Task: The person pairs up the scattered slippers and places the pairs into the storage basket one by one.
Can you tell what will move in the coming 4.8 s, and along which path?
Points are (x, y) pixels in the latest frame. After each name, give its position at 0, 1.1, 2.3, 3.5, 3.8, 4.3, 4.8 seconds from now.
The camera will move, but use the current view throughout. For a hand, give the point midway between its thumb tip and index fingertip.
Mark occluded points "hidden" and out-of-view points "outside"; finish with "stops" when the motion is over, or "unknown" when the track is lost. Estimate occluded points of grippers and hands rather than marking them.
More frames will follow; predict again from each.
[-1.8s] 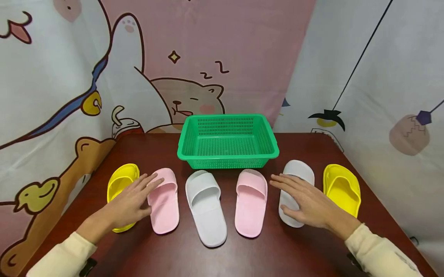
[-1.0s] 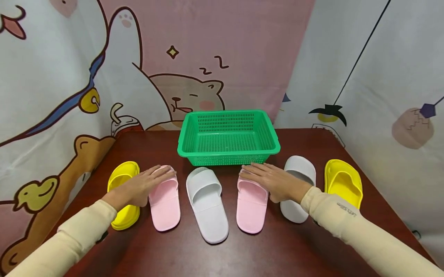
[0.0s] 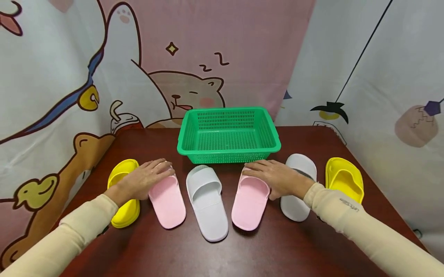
pink slide slipper: (166, 198) (184, 196) (204, 194) (209, 199) (210, 200) stops
pink slide slipper: (251, 198) (247, 193) (233, 189) (237, 193) stops
left hand: (167, 184) (176, 195) (203, 193) (215, 198) (218, 200) (219, 202) (222, 201)
right hand: (260, 186) (265, 190) (248, 188) (241, 194) (240, 195) stops

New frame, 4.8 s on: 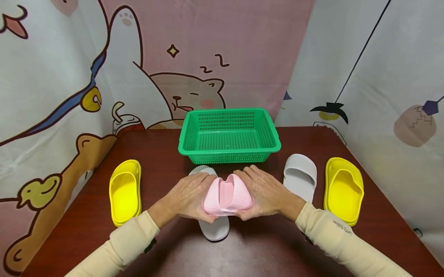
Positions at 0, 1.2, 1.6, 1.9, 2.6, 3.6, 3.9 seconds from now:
pink slide slipper: (214, 199) (218, 200) (217, 197) (216, 198) (214, 185) (217, 131) (220, 136)
pink slide slipper: (237, 194) (238, 194) (238, 192) (238, 192) (236, 178) (236, 124) (237, 130)
left hand: (222, 200) (227, 200) (225, 199) (223, 199) (223, 185) (226, 131) (227, 136)
right hand: (239, 196) (237, 194) (239, 183) (253, 151) (275, 142) stops

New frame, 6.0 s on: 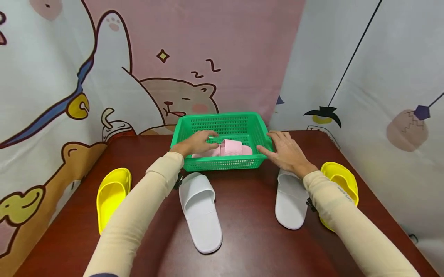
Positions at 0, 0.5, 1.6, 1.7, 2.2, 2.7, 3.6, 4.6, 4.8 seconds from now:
white slide slipper: (292, 195) (292, 195) (292, 195) (292, 195) (292, 195) (287, 195) (272, 188) (245, 188) (244, 193)
left hand: (223, 142) (207, 140) (197, 196) (198, 195) (200, 194) (199, 193) (199, 195) (210, 195) (213, 197)
right hand: (267, 141) (288, 159) (300, 183) (301, 182) (298, 184) (297, 187) (290, 187) (265, 186) (261, 191)

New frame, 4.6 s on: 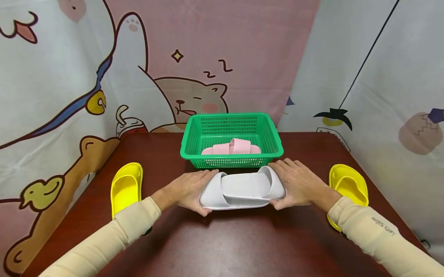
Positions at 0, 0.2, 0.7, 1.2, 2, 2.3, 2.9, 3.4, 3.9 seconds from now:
white slide slipper: (254, 185) (253, 190) (252, 189) (250, 193) (247, 192) (245, 191) (245, 191) (245, 188) (243, 181)
left hand: (219, 192) (222, 193) (225, 191) (231, 197) (229, 197) (230, 195) (224, 194) (223, 194) (221, 187)
right hand: (274, 184) (269, 189) (262, 189) (252, 193) (246, 192) (244, 189) (251, 168) (274, 145) (278, 146)

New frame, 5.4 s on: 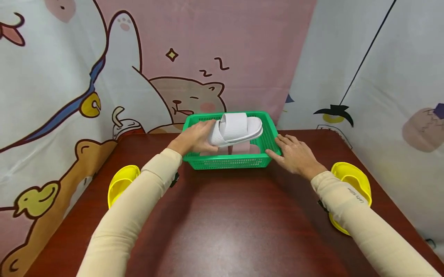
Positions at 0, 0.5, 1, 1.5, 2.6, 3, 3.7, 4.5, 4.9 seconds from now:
left hand: (222, 135) (226, 131) (224, 131) (227, 132) (228, 138) (230, 131) (231, 138) (176, 162) (150, 172)

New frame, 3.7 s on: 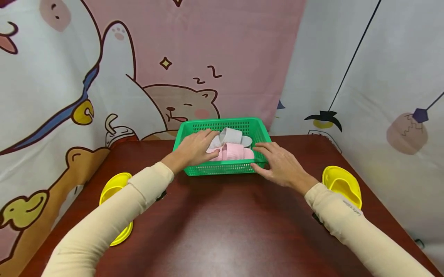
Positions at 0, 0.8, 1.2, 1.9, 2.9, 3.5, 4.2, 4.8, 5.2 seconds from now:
yellow clog slipper: (115, 203) (115, 203) (115, 203) (115, 203) (132, 202) (139, 200) (140, 202) (148, 197) (149, 199)
yellow clog slipper: (343, 192) (343, 192) (343, 192) (343, 192) (331, 193) (319, 191) (313, 193) (323, 195) (326, 198)
left hand: (224, 142) (169, 167) (143, 178) (128, 183) (127, 181) (125, 191) (133, 197) (137, 197) (139, 200)
right hand: (258, 158) (306, 181) (324, 178) (343, 174) (343, 175) stops

